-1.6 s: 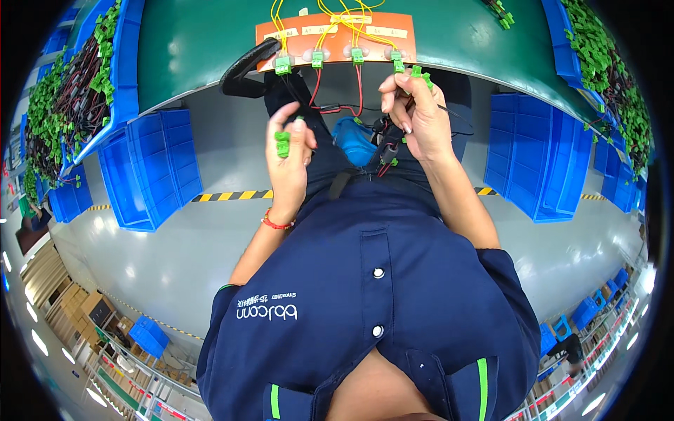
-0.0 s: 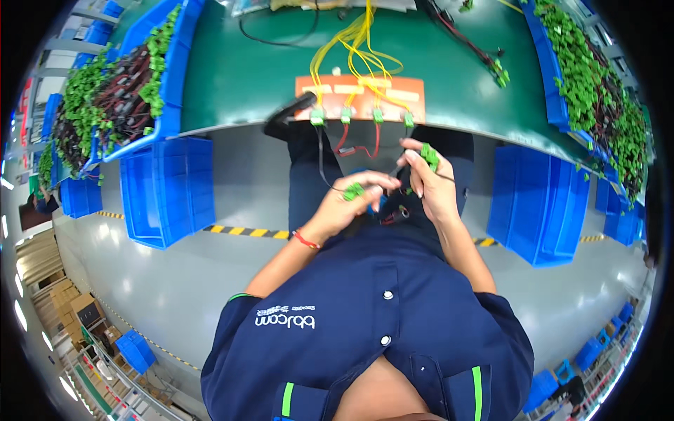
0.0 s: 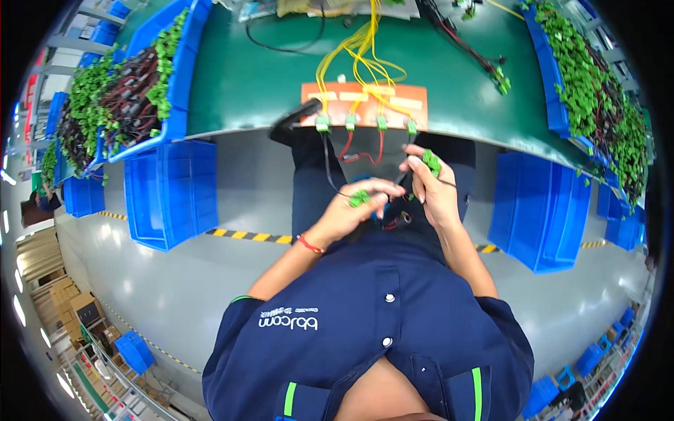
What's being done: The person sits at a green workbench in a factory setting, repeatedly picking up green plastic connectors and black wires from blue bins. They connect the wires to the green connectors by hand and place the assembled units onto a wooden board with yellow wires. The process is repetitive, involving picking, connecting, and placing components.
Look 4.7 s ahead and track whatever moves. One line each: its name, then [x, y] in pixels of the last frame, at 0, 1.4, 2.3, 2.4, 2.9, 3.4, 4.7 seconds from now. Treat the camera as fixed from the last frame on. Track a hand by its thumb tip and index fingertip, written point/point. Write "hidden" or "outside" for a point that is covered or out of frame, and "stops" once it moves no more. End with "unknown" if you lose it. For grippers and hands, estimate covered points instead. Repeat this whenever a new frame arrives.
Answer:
bunch of wire harnesses with green connectors: [359, 198] [331, 177] [322, 161] [319, 159] [316, 164] [283, 153] [301, 148]
red and black wire harness with green connectors: [356, 157] [376, 174] hidden hidden hidden hidden hidden
red and black wire harness with green connectors: [415, 189] [436, 173] [365, 170] [366, 171] [366, 165] [366, 163] [345, 166]
left hand: [387, 198]/[398, 192] [341, 176]/[343, 201] [349, 170]/[350, 154] [350, 169]/[349, 156] [331, 165]/[335, 174] [289, 150]/[310, 144] [322, 137]/[337, 145]
right hand: [414, 159]/[406, 149] [433, 145]/[420, 147] [358, 184]/[354, 142] [359, 182]/[355, 147] [357, 169]/[358, 157] [377, 161]/[379, 147] [360, 146]/[355, 147]

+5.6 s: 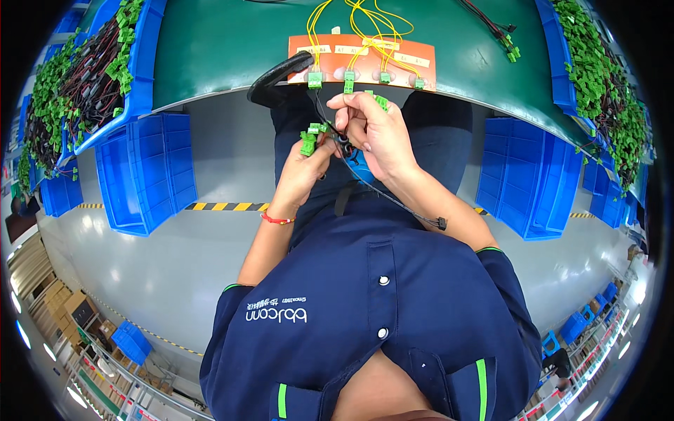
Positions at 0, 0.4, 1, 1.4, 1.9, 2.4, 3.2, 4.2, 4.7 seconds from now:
bunch of wire harnesses with green connectors: [312, 139] [314, 132] [321, 139] [326, 155] stops
red and black wire harness with green connectors: [340, 137] [342, 130] [349, 151] [345, 162] [342, 166] [342, 166] [342, 167] [345, 164] [346, 163]
left hand: [334, 140]/[336, 151] [345, 140]/[342, 134] [344, 156]/[355, 142] [346, 177]/[360, 165] [358, 181]/[358, 173] [359, 179]/[356, 173] [356, 182]/[354, 177] [362, 175]/[361, 167] [363, 174]/[364, 167]
right hand: [352, 97]/[333, 105] [352, 86]/[330, 94] [413, 113]/[395, 112] [382, 107]/[378, 110] [377, 106]/[377, 108] [381, 116]/[390, 112] [386, 116]/[380, 120] [382, 97]/[349, 110] [382, 95]/[351, 113]

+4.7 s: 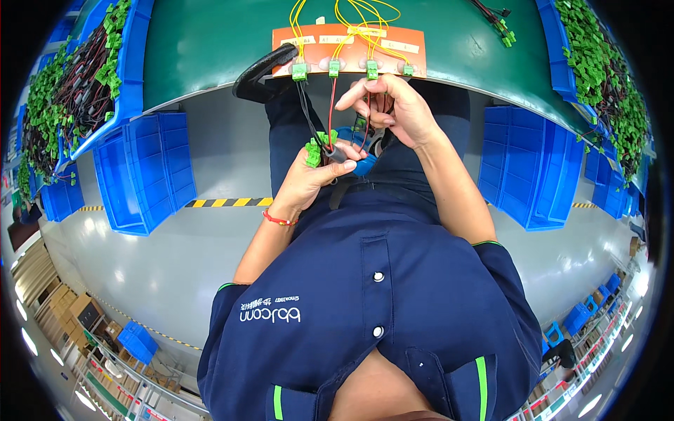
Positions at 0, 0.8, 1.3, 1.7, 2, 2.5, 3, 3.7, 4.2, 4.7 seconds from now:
bunch of wire harnesses with green connectors: [316, 149] [318, 149] [321, 148] [318, 154] [322, 155] [321, 149] [308, 143] [292, 105] [317, 150] [301, 118]
red and black wire harness with green connectors: [338, 155] [337, 156] [340, 151] [349, 127] [349, 123] [343, 117] [343, 117] [356, 138] hidden hidden
red and black wire harness with green connectors: hidden hidden [413, 121] [417, 120] [413, 120] [406, 132] [393, 149] [413, 130] [402, 139] [340, 115]
left hand: [355, 165]/[356, 158] [353, 170]/[349, 165] [355, 159]/[360, 152] [343, 158]/[347, 152] [343, 151]/[349, 152] [343, 147]/[361, 155] [334, 149]/[342, 139] [318, 90]/[338, 98] [354, 161]/[357, 152] [341, 109]/[337, 107]
right hand: [371, 84]/[340, 103] [402, 97]/[381, 94] [405, 92]/[384, 93] [412, 89]/[392, 99] [411, 90]/[390, 99] [404, 107]/[389, 111] [414, 130]/[388, 134] [423, 105]/[409, 101] [431, 119]/[399, 95] [352, 116]/[341, 86]

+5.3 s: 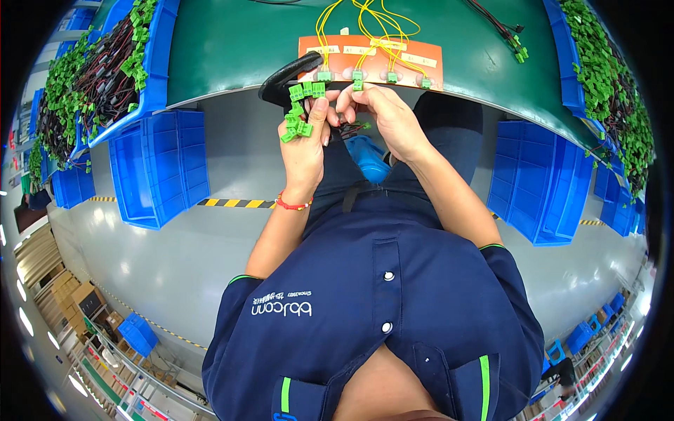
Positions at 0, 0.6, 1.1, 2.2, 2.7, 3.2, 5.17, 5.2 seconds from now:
bunch of wire harnesses with green connectors: [298, 114] [299, 111] [289, 109] [322, 145] [295, 147] [322, 132] [311, 127] [311, 126]
red and black wire harness with green connectors: [348, 124] [348, 123] [335, 121] [356, 149] [353, 145] [368, 138] [364, 124] [364, 123]
left hand: [324, 99]/[336, 95] [325, 96]/[338, 98] [315, 94]/[325, 90] [352, 151]/[357, 138] [320, 137]/[327, 129] [357, 124]/[368, 112] [339, 115]/[355, 114] [340, 114]/[355, 115]
right hand: [358, 93]/[342, 113] [359, 89]/[339, 98] [355, 91]/[342, 95] [425, 109]/[407, 101] [401, 102]/[379, 113] [388, 123]/[373, 146] [394, 132]/[384, 121] [394, 133]/[384, 120]

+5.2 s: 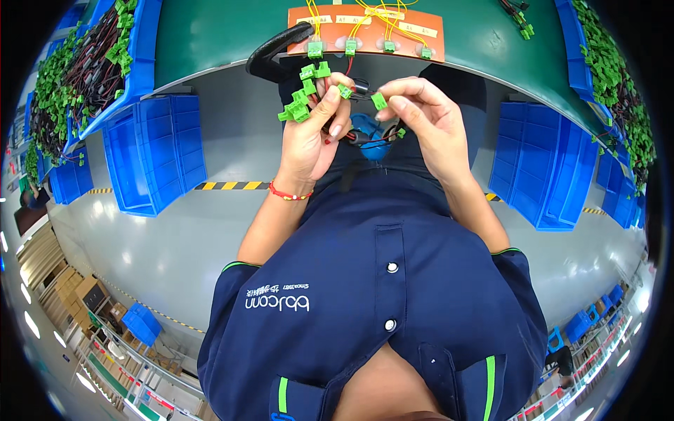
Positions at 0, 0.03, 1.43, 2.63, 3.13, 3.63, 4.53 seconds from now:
bunch of wire harnesses with green connectors: [302, 99] [302, 98] [316, 105] [329, 121] [306, 113] [266, 111] [304, 76]
red and black wire harness with green connectors: [359, 95] [359, 94] [360, 110] [359, 95] [359, 95] [359, 95] [363, 121]
left hand: [332, 86]/[349, 85] [333, 85]/[350, 86] [356, 97]/[364, 88] [356, 119]/[366, 125] [328, 104]/[343, 110] [284, 97]/[301, 89] [336, 66]/[356, 76]
right hand: [393, 103]/[381, 92] [392, 103]/[381, 90] [379, 118]/[378, 103] [401, 113]/[397, 98] [404, 127]/[388, 124] [427, 112]/[401, 123] [405, 92]/[397, 90]

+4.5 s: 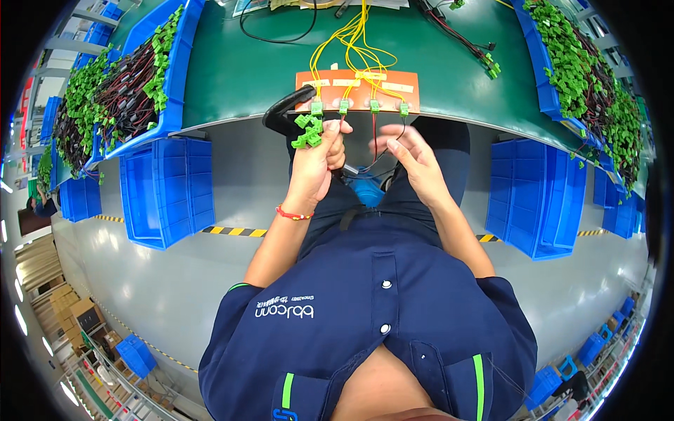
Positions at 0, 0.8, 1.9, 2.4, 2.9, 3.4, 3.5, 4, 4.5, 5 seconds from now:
bunch of wire harnesses with green connectors: [309, 131] [47, 160] hidden hidden hidden hidden hidden hidden hidden hidden
red and black wire harness with green connectors: hidden hidden hidden hidden [613, 98] [514, 84] [511, 81] [625, 143] [451, 171] [388, 156]
left hand: [334, 123]/[350, 130] [56, 129]/[56, 123] [162, 102]/[142, 86] [178, 139]/[164, 121] [288, 117]/[290, 93] [363, 157]/[373, 141] [366, 159]/[376, 144] [357, 165]/[366, 153] [413, 167]/[421, 125] [364, 180]/[375, 157]
right hand: [390, 142]/[384, 141] [354, 213]/[346, 205] [599, 60]/[598, 52] [582, 39]/[583, 36] unknown

